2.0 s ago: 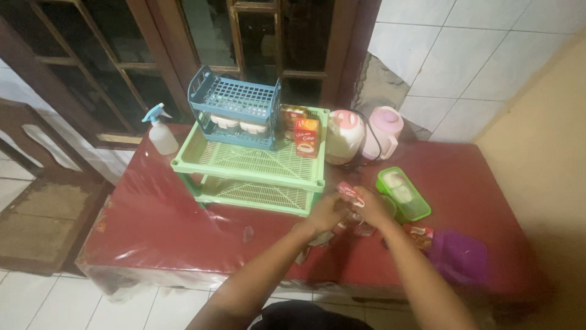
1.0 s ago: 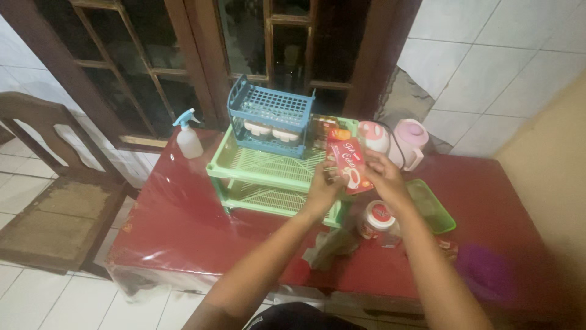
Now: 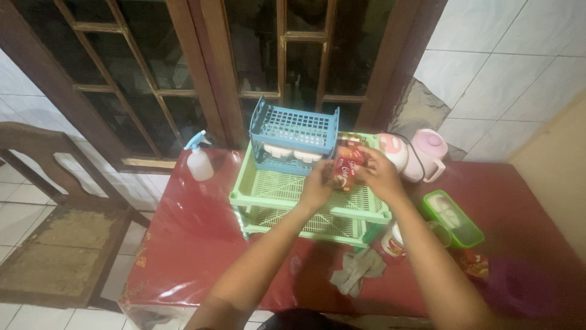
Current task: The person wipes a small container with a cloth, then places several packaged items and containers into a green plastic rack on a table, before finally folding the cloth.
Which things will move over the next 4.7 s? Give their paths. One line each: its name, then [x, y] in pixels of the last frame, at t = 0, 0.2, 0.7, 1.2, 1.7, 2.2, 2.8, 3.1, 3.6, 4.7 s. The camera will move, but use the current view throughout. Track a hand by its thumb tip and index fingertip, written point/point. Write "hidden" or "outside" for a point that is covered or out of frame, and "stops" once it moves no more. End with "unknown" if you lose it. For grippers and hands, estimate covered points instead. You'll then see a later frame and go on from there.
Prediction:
red tea box: [346, 171] [346, 174] [343, 174] [340, 174] [344, 172] [347, 171] [344, 175] [322, 159] [281, 117] [272, 118]
red and orange tea box: [350, 154] [350, 154] [350, 154] [351, 163] [365, 167] [367, 178] [369, 178] [363, 156] [324, 121] [325, 124]
left hand: [338, 178]/[333, 162] [336, 180]/[336, 162] [337, 180]/[333, 162] [336, 181]/[332, 165] [332, 183]/[332, 158] [339, 188]/[340, 164] [344, 185]/[336, 171] [319, 152]/[308, 139] [287, 95]/[270, 90] [285, 96]/[273, 91]
right hand: [355, 168]/[357, 148] [357, 168]/[358, 147] [353, 171]/[354, 151] [352, 174]/[354, 152] [369, 168]/[369, 150] [371, 174]/[377, 156] [377, 174]/[385, 154] [375, 138]/[385, 126] [324, 93]/[333, 94] [314, 101]/[328, 100]

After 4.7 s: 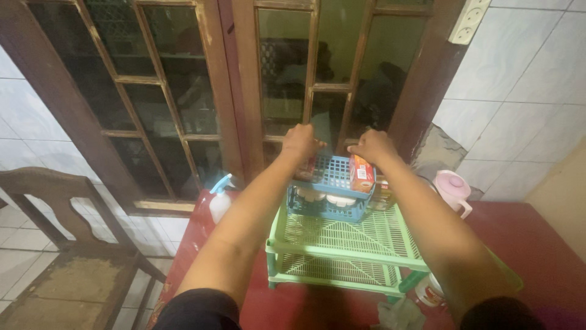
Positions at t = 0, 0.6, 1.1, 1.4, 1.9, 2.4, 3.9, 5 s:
yellow-brown box: [382, 191] [382, 191] [380, 194] [391, 194] [395, 198] [394, 219] [305, 228] [301, 225]
left hand: [325, 146]/[311, 141] [318, 144]/[315, 132] [354, 158]/[352, 153] [383, 194]/[383, 193] [397, 235]/[394, 232] [370, 231]/[369, 227] [318, 246]/[318, 242] [476, 304]/[473, 298]
right hand: [350, 150]/[362, 149] [384, 149]/[383, 147] [383, 197]/[381, 174] [392, 197]/[390, 181] [394, 200]/[392, 180] [398, 223]/[389, 201] [326, 242]/[323, 207] [488, 302]/[482, 295]

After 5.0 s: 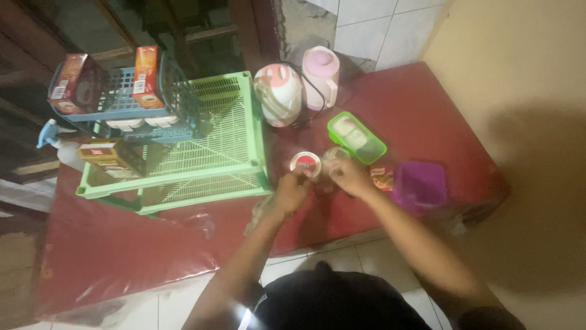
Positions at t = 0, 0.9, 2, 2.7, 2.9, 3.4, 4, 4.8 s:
red Royco seasoning packets: [382, 178] [382, 178] [372, 186] [371, 185] [375, 178] [396, 157] [276, 168] [161, 182]
left hand: [308, 179]/[308, 175] [365, 204]/[365, 205] [374, 217]/[378, 210] [362, 225]/[362, 219] [361, 224]/[361, 217] [366, 220]/[366, 214] [294, 181]/[290, 167] [190, 179]/[194, 167]
right hand: [331, 172]/[329, 167] [373, 179]/[368, 172] [372, 193]/[367, 172] [369, 187]/[369, 174] [369, 184]/[373, 170] [380, 165]/[405, 144] [284, 183]/[298, 139] [197, 180]/[195, 150]

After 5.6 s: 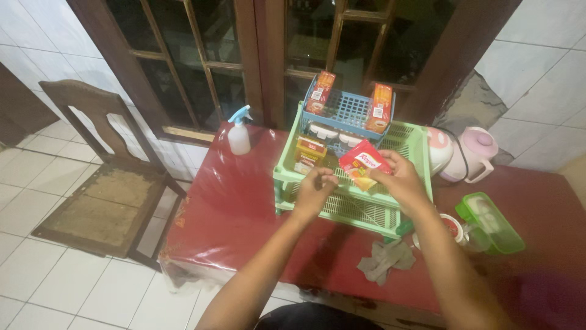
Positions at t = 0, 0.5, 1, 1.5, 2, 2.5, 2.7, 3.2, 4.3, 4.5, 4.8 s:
red Royco seasoning packets: [364, 164] [355, 99] [345, 100] [340, 103] [339, 99] stops
left hand: [335, 180]/[332, 172] [327, 175]/[329, 172] [321, 176]/[323, 172] [319, 176]/[322, 174] [321, 176]/[324, 173] [321, 177]/[324, 175] [319, 177]/[322, 175] [319, 175]/[321, 173] [393, 188]/[394, 185] [427, 198]/[429, 197] [459, 217]/[460, 212]
right hand: [370, 172]/[372, 155] [361, 106]/[368, 86] [348, 105]/[351, 88] [343, 111]/[344, 92] [339, 116]/[347, 79] [338, 98]/[345, 79] [343, 93]/[344, 79] [342, 84]/[344, 74] [463, 154]/[467, 144] [484, 186]/[485, 178] [493, 221]/[494, 212]

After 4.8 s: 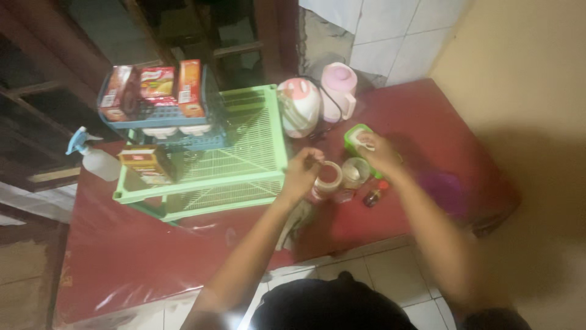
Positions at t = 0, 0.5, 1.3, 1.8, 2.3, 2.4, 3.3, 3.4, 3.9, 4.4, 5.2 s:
purple plastic container: [441, 192] [441, 192] [441, 192] [441, 192] [441, 192] [441, 192] [441, 192] [441, 192] [441, 192] [435, 192] [426, 191]
small shiny reddish packet: [343, 196] [343, 196] [343, 196] [343, 196] [343, 196] [346, 202] [357, 209] [357, 209] [407, 208] [433, 183] hidden
left hand: [319, 161]/[320, 155] [348, 182]/[346, 172] [338, 201]/[340, 196] [338, 200]/[333, 193] [340, 205]/[337, 202] [344, 206]/[343, 203] [359, 209]/[349, 200] [357, 208]/[348, 199] [404, 207]/[408, 205] [414, 190]/[412, 183] [407, 206]/[404, 202]
right hand: [358, 147]/[359, 138] [375, 170]/[372, 165] [371, 189]/[369, 174] [376, 198]/[375, 177] [385, 197]/[385, 178] [386, 195]/[387, 178] [387, 207]/[384, 199] [387, 208]/[384, 201] [399, 213]/[396, 206] [439, 191]/[440, 188] [417, 206]/[420, 204]

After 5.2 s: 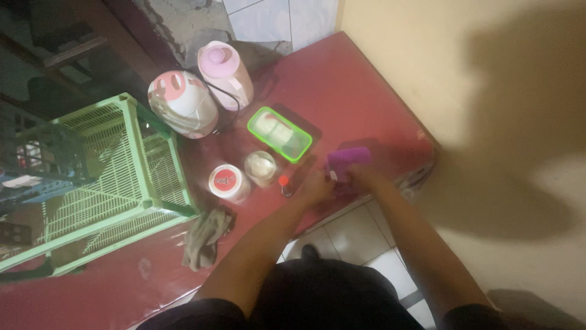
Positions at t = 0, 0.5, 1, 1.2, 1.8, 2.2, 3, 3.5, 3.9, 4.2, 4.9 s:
purple plastic container: [350, 167] [352, 169] [343, 176] [329, 183] [304, 229] [302, 238] [194, 302] [144, 320] [118, 311] [112, 306] [111, 272]
left hand: [332, 187]/[330, 182] [337, 184]/[333, 181] [325, 190]/[322, 195] [312, 196]/[310, 205] [288, 249]/[285, 248] [284, 255]/[283, 256] [182, 321]/outside outside outside outside/[104, 327] [91, 303]/[101, 301]
right hand: [345, 183]/[348, 180] [345, 191]/[346, 184] [339, 199]/[336, 194] [328, 210]/[328, 208] [300, 253]/[311, 247] [296, 257]/[295, 252] [206, 287]/[194, 269] [160, 302]/[154, 274] [136, 295]/[132, 263] [126, 300]/[118, 260] [149, 279]/[134, 230]

